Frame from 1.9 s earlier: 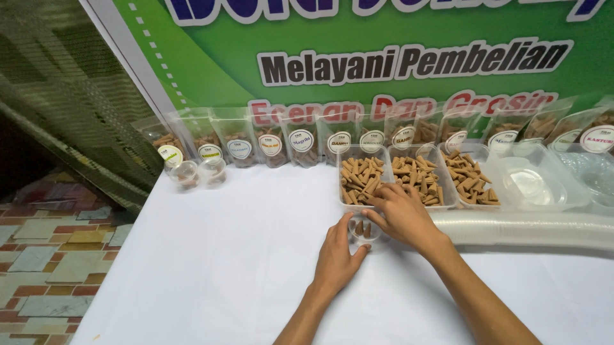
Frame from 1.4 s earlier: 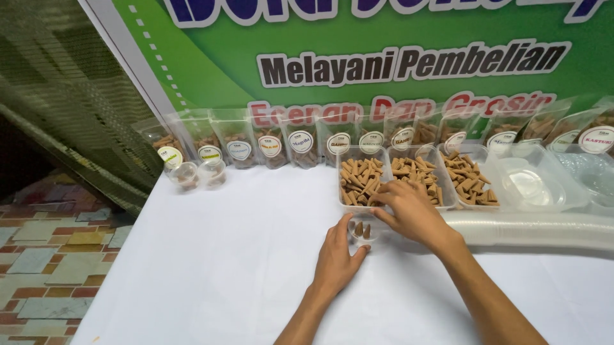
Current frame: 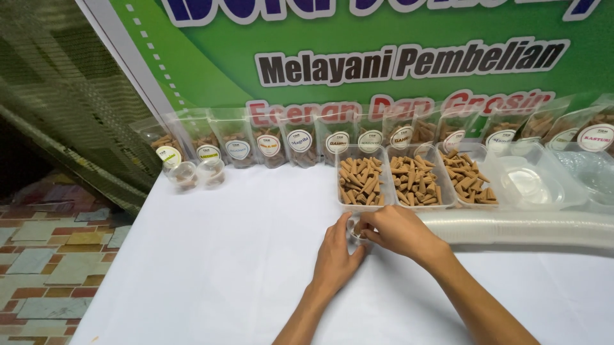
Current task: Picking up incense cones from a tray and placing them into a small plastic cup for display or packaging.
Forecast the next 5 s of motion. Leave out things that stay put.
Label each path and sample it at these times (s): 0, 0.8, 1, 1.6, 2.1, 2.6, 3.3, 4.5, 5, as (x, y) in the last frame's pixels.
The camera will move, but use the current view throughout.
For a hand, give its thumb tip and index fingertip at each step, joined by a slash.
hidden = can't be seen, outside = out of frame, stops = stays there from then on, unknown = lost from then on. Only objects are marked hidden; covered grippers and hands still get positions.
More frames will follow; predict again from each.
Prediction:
small clear plastic cup: (359, 230) (359, 232) (359, 231) (480, 270) (517, 266) (518, 268) (517, 267) (499, 272) (361, 238)
clear round plastic lid: hidden hidden hidden hidden hidden hidden hidden (537, 196) (376, 226)
brown incense cone: (359, 227) (358, 228) (360, 230) (484, 276) (525, 268) (524, 268) (522, 267) (508, 272) (369, 234)
left hand: (362, 247)/(352, 215) (365, 245)/(350, 214) (362, 247)/(350, 215) (482, 294)/(471, 251) (516, 287)/(503, 249) (515, 287)/(502, 247) (515, 286)/(500, 246) (502, 294)/(485, 252) (365, 258)/(348, 222)
right hand: (367, 232)/(364, 233) (370, 232)/(364, 233) (374, 231)/(369, 235) (494, 275)/(491, 273) (535, 276)/(527, 271) (561, 229)/(562, 223) (533, 191)/(539, 174) (527, 187)/(521, 182) (390, 229)/(389, 224)

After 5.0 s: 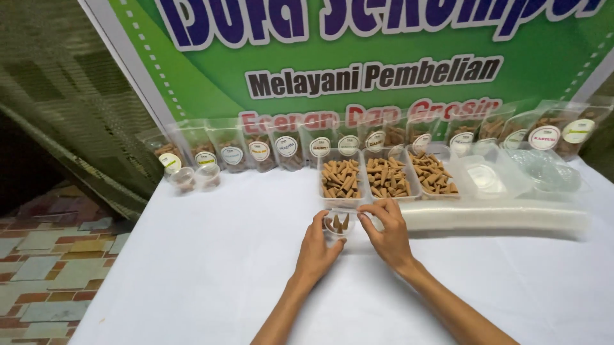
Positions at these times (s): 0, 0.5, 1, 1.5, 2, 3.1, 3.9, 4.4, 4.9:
clear round plastic lid: (349, 213) (345, 219) (343, 222) (345, 241) (340, 236) (346, 240) (342, 230) (348, 235) (348, 228)
left hand: (343, 244)/(327, 213) (340, 237)/(324, 210) (332, 230)/(328, 220) (343, 239)/(344, 239) (350, 236)/(346, 229) (344, 236)/(347, 237) (336, 227)/(342, 228) (342, 232)/(349, 236) (342, 232)/(345, 231)
right hand: (362, 215)/(360, 210) (365, 227)/(356, 220) (359, 227)/(359, 219) (350, 232)/(346, 222) (355, 230)/(354, 235) (355, 229)/(345, 230) (355, 228)/(344, 228) (359, 225)/(348, 224) (363, 223)/(350, 225)

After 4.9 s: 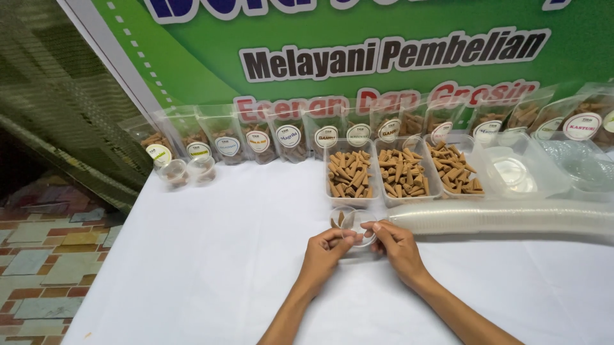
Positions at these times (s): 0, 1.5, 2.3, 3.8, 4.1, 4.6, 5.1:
left hand: (353, 238)/(357, 235) (351, 234)/(358, 235) (346, 231)/(354, 239) (343, 230)/(353, 236) (346, 232)/(353, 239) (348, 231)/(355, 235) (342, 229)/(349, 234)

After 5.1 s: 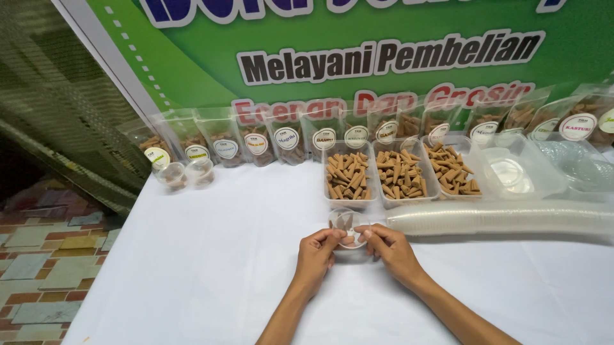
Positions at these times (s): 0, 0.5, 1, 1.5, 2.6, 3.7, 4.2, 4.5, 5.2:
left hand: (340, 231)/(347, 235) (346, 235)/(353, 242) (353, 241)/(358, 238) (340, 232)/(348, 238) (340, 230)/(349, 232) (357, 247)/(357, 239) (339, 228)/(346, 231) (338, 230)/(346, 231) (342, 232)/(351, 236)

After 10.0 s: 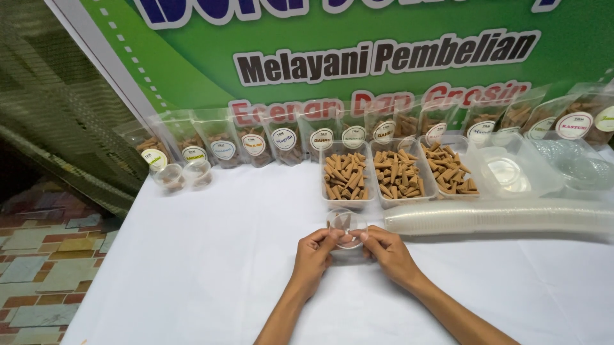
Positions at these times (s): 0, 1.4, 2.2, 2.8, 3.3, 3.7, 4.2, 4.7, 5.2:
small clear plastic cup: (340, 222) (340, 222) (340, 222) (341, 225) (344, 231) (344, 232) (344, 231) (349, 227) (351, 230)
clear round plastic lid: (349, 231) (349, 232) (357, 233) (351, 218) (345, 224) (345, 225) (345, 225) (349, 223) (351, 226)
left hand: (338, 232)/(345, 235) (337, 232)/(344, 235) (338, 234)/(338, 236) (341, 240)/(338, 233) (343, 241)/(341, 230) (344, 242)/(342, 229) (344, 241)/(336, 220) (344, 240)/(339, 223) (348, 241)/(340, 228)
right hand: (361, 235)/(347, 236) (363, 234)/(349, 233) (381, 224)/(366, 227) (371, 228)/(366, 210) (358, 239)/(350, 219) (356, 241)/(347, 224) (353, 246)/(342, 228) (361, 238)/(358, 214) (351, 246)/(348, 217)

